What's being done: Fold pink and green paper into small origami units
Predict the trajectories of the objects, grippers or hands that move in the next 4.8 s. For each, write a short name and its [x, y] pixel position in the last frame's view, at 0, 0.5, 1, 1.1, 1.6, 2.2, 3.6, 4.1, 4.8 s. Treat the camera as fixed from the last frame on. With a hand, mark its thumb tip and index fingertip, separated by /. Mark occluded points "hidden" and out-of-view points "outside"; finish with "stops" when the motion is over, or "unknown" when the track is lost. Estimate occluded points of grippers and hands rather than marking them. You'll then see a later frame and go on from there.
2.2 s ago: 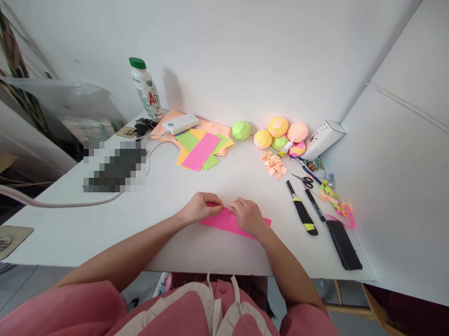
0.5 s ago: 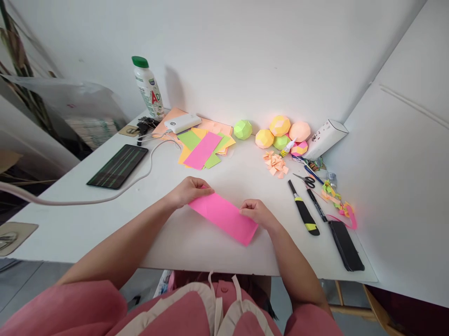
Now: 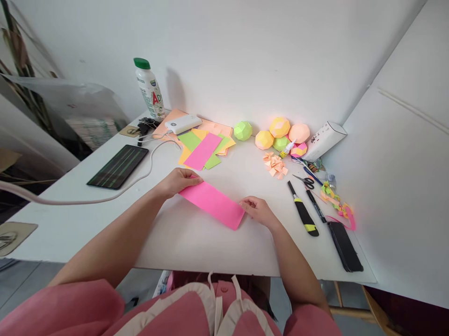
pink folded paper: [213, 203] [224, 200] [234, 207] [236, 211] [231, 207] [229, 204] stops
black and yellow utility knife: [303, 211] [303, 211] [303, 211] [303, 211] [303, 211] [273, 244] [259, 264] [260, 260] [259, 247]
left hand: [205, 181]/[201, 182] [207, 185]/[201, 190] [221, 213]/[209, 222] [224, 216]/[214, 225] [226, 231]/[232, 209] [225, 238]/[236, 213] [241, 231]/[244, 208] [241, 232]/[244, 207] unknown
right hand: [241, 204]/[243, 207] [255, 195]/[256, 199] [256, 193]/[255, 191] [245, 200]/[243, 195] [272, 200]/[271, 195] [285, 255]/[277, 243] [268, 284]/[258, 268] [269, 279]/[259, 265] [267, 265]/[257, 253]

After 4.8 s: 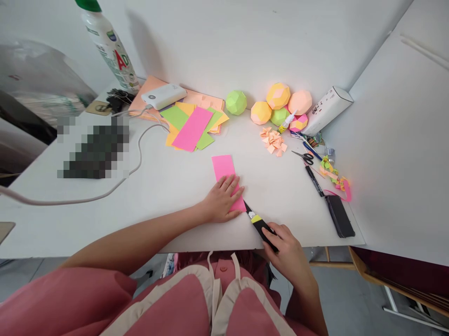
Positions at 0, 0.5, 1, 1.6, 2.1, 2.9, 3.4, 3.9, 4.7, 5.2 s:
pink folded paper: [229, 182] [230, 181] [231, 195] [231, 197] [231, 195] [233, 195] [235, 195] [234, 196] [234, 196] [241, 209]
black and yellow utility knife: [261, 226] [259, 217] [261, 229] [259, 225] [257, 217] [255, 208] [254, 204] [253, 198] [247, 182] [251, 187]
right hand: [269, 240]/[259, 230] [265, 230]/[256, 220] [266, 242]/[257, 232] [266, 236]/[257, 226] [264, 232]/[256, 222] [260, 217]/[251, 209] [259, 216]/[251, 207] [258, 208]/[251, 200] [252, 192]/[245, 186] [259, 195]/[250, 187]

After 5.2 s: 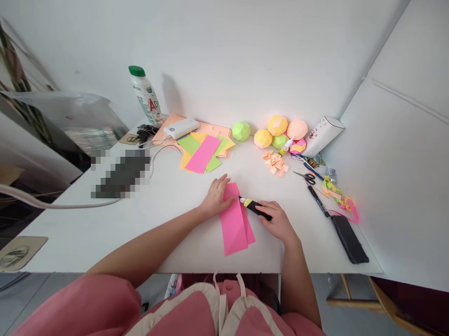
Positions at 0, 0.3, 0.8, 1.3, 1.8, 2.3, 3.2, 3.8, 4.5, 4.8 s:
pink folded paper: [246, 220] [246, 220] [246, 220] [246, 220] [246, 220] [245, 213] [230, 202] stops
pink paper strip: [232, 220] [232, 226] [232, 230] [205, 156] [197, 156] stops
black and yellow utility knife: [254, 206] [255, 206] [255, 208] [267, 198] [267, 200] [273, 198] [274, 245] [270, 255] [265, 260] [261, 259]
left hand: [233, 197]/[231, 180] [224, 189]/[226, 179] [226, 201]/[227, 181] [201, 167]/[198, 166] [206, 172]/[205, 174] [234, 220]/[234, 211] [234, 215]/[240, 202] [234, 213]/[239, 202] [237, 219]/[239, 204] [240, 221]/[239, 202]
right hand: [262, 214]/[253, 207] [263, 215]/[255, 207] [265, 217]/[256, 209] [273, 210]/[268, 201] [273, 210]/[267, 201] [276, 208]/[272, 199] [285, 257]/[277, 247] [282, 270]/[273, 259] [276, 277]/[267, 264] [271, 277]/[262, 264]

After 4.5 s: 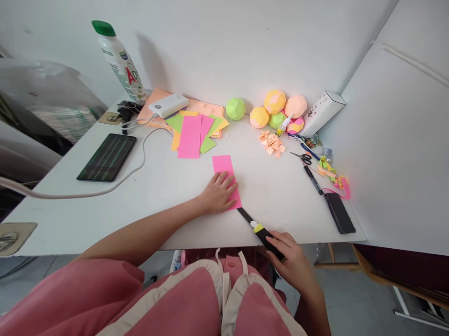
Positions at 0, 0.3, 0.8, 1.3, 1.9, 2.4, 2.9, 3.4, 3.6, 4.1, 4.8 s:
pink folded paper: [227, 182] [226, 181] [226, 180] [225, 180] [226, 182] [226, 191] [226, 188] [223, 186] [222, 187] stops
black and yellow utility knife: [262, 234] [259, 233] [261, 231] [260, 226] [256, 217] [257, 223] [263, 218] [263, 218] [263, 218] [263, 218] [257, 218]
right hand: [273, 248]/[265, 237] [268, 248]/[260, 238] [267, 244]/[260, 234] [266, 238]/[258, 228] [262, 229]/[254, 220] [266, 233]/[256, 224] [273, 256]/[263, 248] [272, 258]/[267, 245] [273, 256]/[268, 242] [284, 244]/[281, 232] [264, 232]/[257, 220]

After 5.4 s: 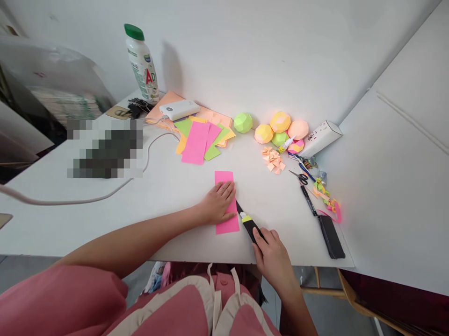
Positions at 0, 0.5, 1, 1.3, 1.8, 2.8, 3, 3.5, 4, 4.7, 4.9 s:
pink folded paper: [226, 202] [226, 201] [225, 211] [225, 210] [224, 210] [225, 211] [225, 211] [224, 211] [224, 209] [224, 209] [227, 209]
black and yellow utility knife: [251, 228] [249, 217] [249, 227] [248, 224] [246, 216] [242, 197] [247, 193] [284, 206] [335, 217] [334, 213] [299, 203]
left hand: [236, 213]/[235, 190] [236, 213]/[235, 190] [234, 208]/[231, 196] [234, 207]/[233, 186] [234, 208]/[233, 186] [234, 208]/[232, 185] [235, 206]/[233, 187] [225, 187]/[221, 178] stops
right hand: [257, 241]/[251, 228] [254, 231]/[248, 218] [254, 240]/[248, 226] [254, 237]/[247, 224] [252, 231]/[247, 218] [245, 210]/[243, 199] [250, 208]/[248, 196] [286, 221]/[288, 211] [331, 229]/[336, 222] [328, 226]/[333, 218] [305, 218]/[305, 208]

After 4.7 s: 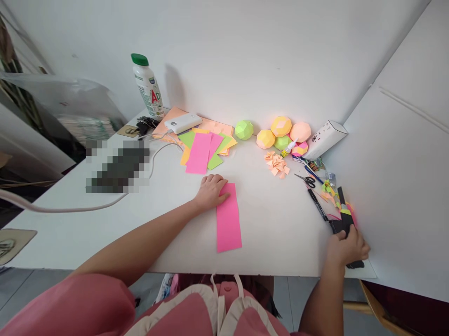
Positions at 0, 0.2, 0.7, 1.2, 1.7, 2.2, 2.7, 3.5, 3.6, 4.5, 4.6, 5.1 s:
pink folded paper: [228, 217] [232, 217] [235, 227] [240, 212] [242, 210] [245, 200] [251, 182] [233, 198] [234, 195] [235, 215] stops
pink paper strip: hidden hidden hidden [232, 219] [231, 218] [211, 149] [211, 157] stops
black and yellow utility knife: [346, 217] [306, 207] [306, 212] stops
left hand: [228, 193]/[227, 185] [228, 193]/[227, 186] [229, 190]/[229, 183] [233, 188]/[233, 180] [237, 191]/[231, 195] [198, 145]/[197, 151] [217, 186]/[219, 185] unknown
right hand: [340, 231]/[345, 222] [314, 223]/[314, 213] [291, 216]/[288, 210] [244, 189]/[244, 194] [248, 189]/[249, 196] [259, 183]/[261, 192] [268, 182]/[264, 185] [244, 201]/[244, 205] [244, 198]/[245, 203] [247, 217]/[250, 226] [246, 216]/[248, 224] [245, 211]/[240, 204]

